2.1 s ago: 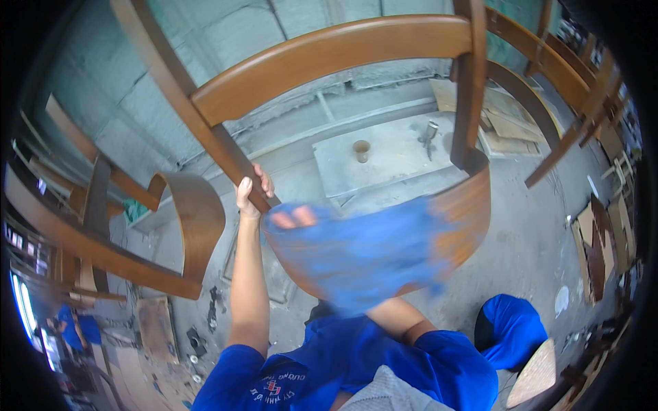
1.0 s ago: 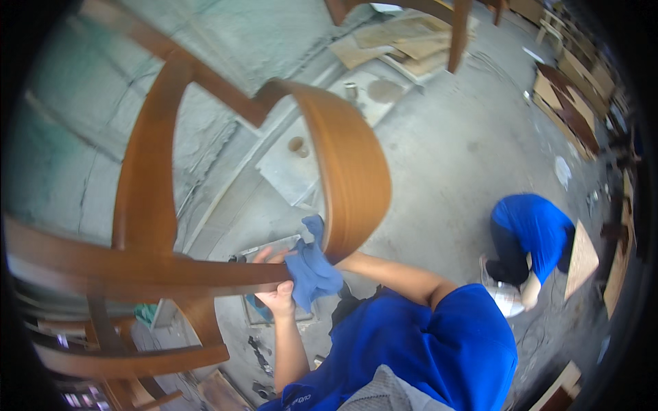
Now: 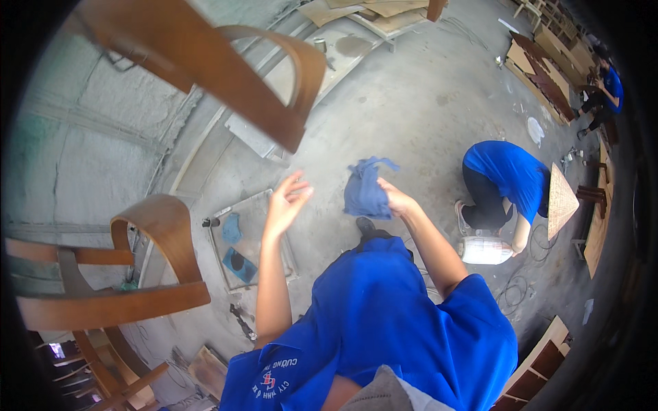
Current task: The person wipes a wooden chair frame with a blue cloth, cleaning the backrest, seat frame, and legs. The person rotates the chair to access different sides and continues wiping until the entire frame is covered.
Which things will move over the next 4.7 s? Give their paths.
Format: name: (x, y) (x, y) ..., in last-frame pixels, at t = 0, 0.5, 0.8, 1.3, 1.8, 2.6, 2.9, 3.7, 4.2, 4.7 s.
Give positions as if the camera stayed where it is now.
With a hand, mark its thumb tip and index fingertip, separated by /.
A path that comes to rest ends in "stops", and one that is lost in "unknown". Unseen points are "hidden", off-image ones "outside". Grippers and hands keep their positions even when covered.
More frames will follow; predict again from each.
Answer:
brown wooden chair frame: (180, 51) (180, 51) (180, 51) (180, 51) (89, 196) (102, 189) (92, 199) (33, 208) (86, 197) (88, 186)
blue cloth: (367, 191) (314, 264) (297, 252) (298, 251) (132, 200) (222, 221) (124, 226) (77, 314) (146, 295) (160, 327)
left hand: (310, 190)/(299, 170) (284, 258)/(285, 247) (259, 272)/(252, 268) (245, 313)/(235, 310) (188, 262)/(200, 228) (191, 262)/(212, 227) (199, 266)/(198, 240) (190, 288)/(180, 282) (186, 292)/(171, 284) (198, 292)/(190, 302)
right hand: (359, 194)/(350, 189) (315, 249)/(309, 250) (321, 217)/(308, 220) (290, 240)/(284, 238) (131, 203)/(130, 195) (209, 237)/(206, 227) (110, 226)/(101, 210) (60, 323)/(44, 307) (137, 304)/(128, 289) (146, 311)/(156, 320)

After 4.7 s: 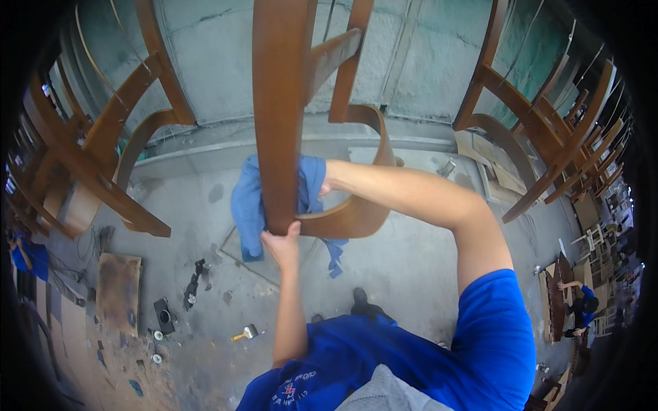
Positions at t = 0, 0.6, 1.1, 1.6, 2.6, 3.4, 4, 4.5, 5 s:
brown wooden chair frame: (327, 59) (285, 95) (312, 67) (369, 88) (319, 59) (348, 60) (347, 75) (363, 91) (372, 84)
blue cloth: (252, 200) (326, 191) (333, 210) (361, 226) (390, 173) (434, 179) (440, 151) (431, 184) (456, 189)
left hand: (299, 221)/(265, 219) (296, 224)/(240, 199) (278, 210)/(250, 194) (355, 196)/(331, 186) (269, 186)/(255, 172) (277, 172)/(269, 151) (272, 175)/(271, 154) (266, 164)/(275, 146) (277, 158)/(287, 139)
right hand: (268, 175)/(256, 192) (312, 223)/(314, 233) (351, 217)/(349, 219) (358, 243)/(367, 239) (398, 154)/(400, 152) (428, 181)/(429, 168) (432, 133)/(429, 128) (434, 162)/(432, 156) (450, 169)/(446, 162)

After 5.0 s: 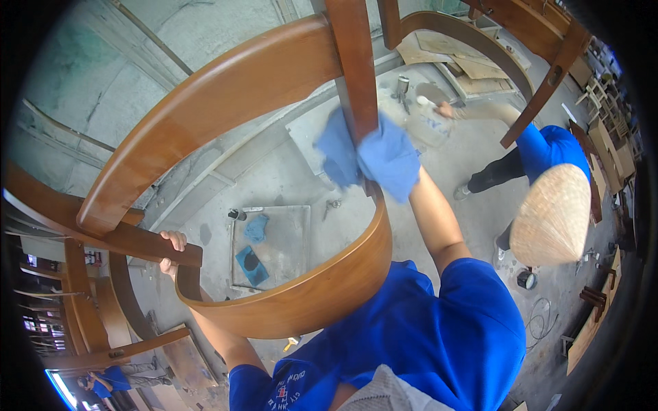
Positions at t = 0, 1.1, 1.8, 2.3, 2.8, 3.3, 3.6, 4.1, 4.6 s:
brown wooden chair frame: (206, 105) (181, 101) (200, 100) (208, 90) (193, 97) (187, 97) (192, 100) (216, 103) (216, 96)
blue cloth: (375, 154) (274, 15) (386, 55) (383, 137) (374, 91) (383, 185) (412, 120) (397, 119) outside
left hand: (166, 262)/(166, 235) (181, 241)/(173, 220) (173, 253)/(168, 227) (177, 251)/(173, 223) (181, 259)/(172, 230) (181, 259)/(171, 233) (172, 263)/(166, 234) (172, 259)/(169, 229) (176, 255)/(172, 224)
right hand: (351, 134)/(345, 126) outside (405, 49)/(379, 43) (350, 109)/(339, 117) (355, 30)/(339, 38) (354, 152)/(342, 158) (397, 103)/(392, 99) (382, 92)/(401, 64) unknown

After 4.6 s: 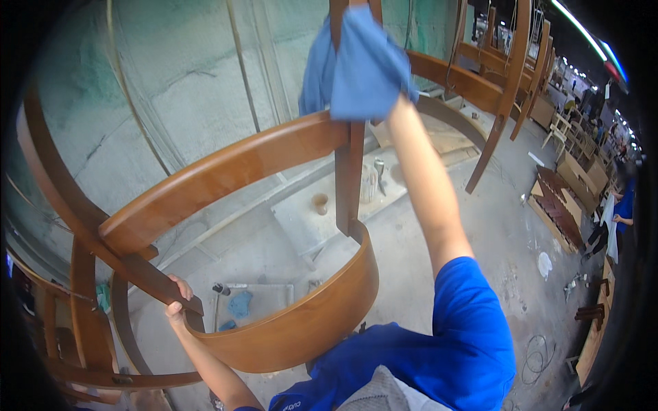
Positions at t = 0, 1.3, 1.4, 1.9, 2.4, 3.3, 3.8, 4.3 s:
brown wooden chair frame: (226, 170) (229, 157) (227, 157) (239, 159) (240, 153) (237, 124) (210, 151) (207, 163)
blue cloth: (360, 70) outside outside outside (272, 108) (154, 195) (239, 109) (205, 157)
left hand: (178, 305)/(175, 277) (200, 295)/(189, 268) (203, 293)/(192, 267) (206, 292)/(198, 269) (236, 273)/(222, 254) (214, 269)/(203, 251) (212, 270)/(201, 251) (226, 260)/(213, 245)
right hand: (345, 30)/(373, 5) outside outside outside (268, 131)/(256, 93) (166, 217)/(142, 192) (226, 135)/(228, 109) (210, 170)/(193, 135)

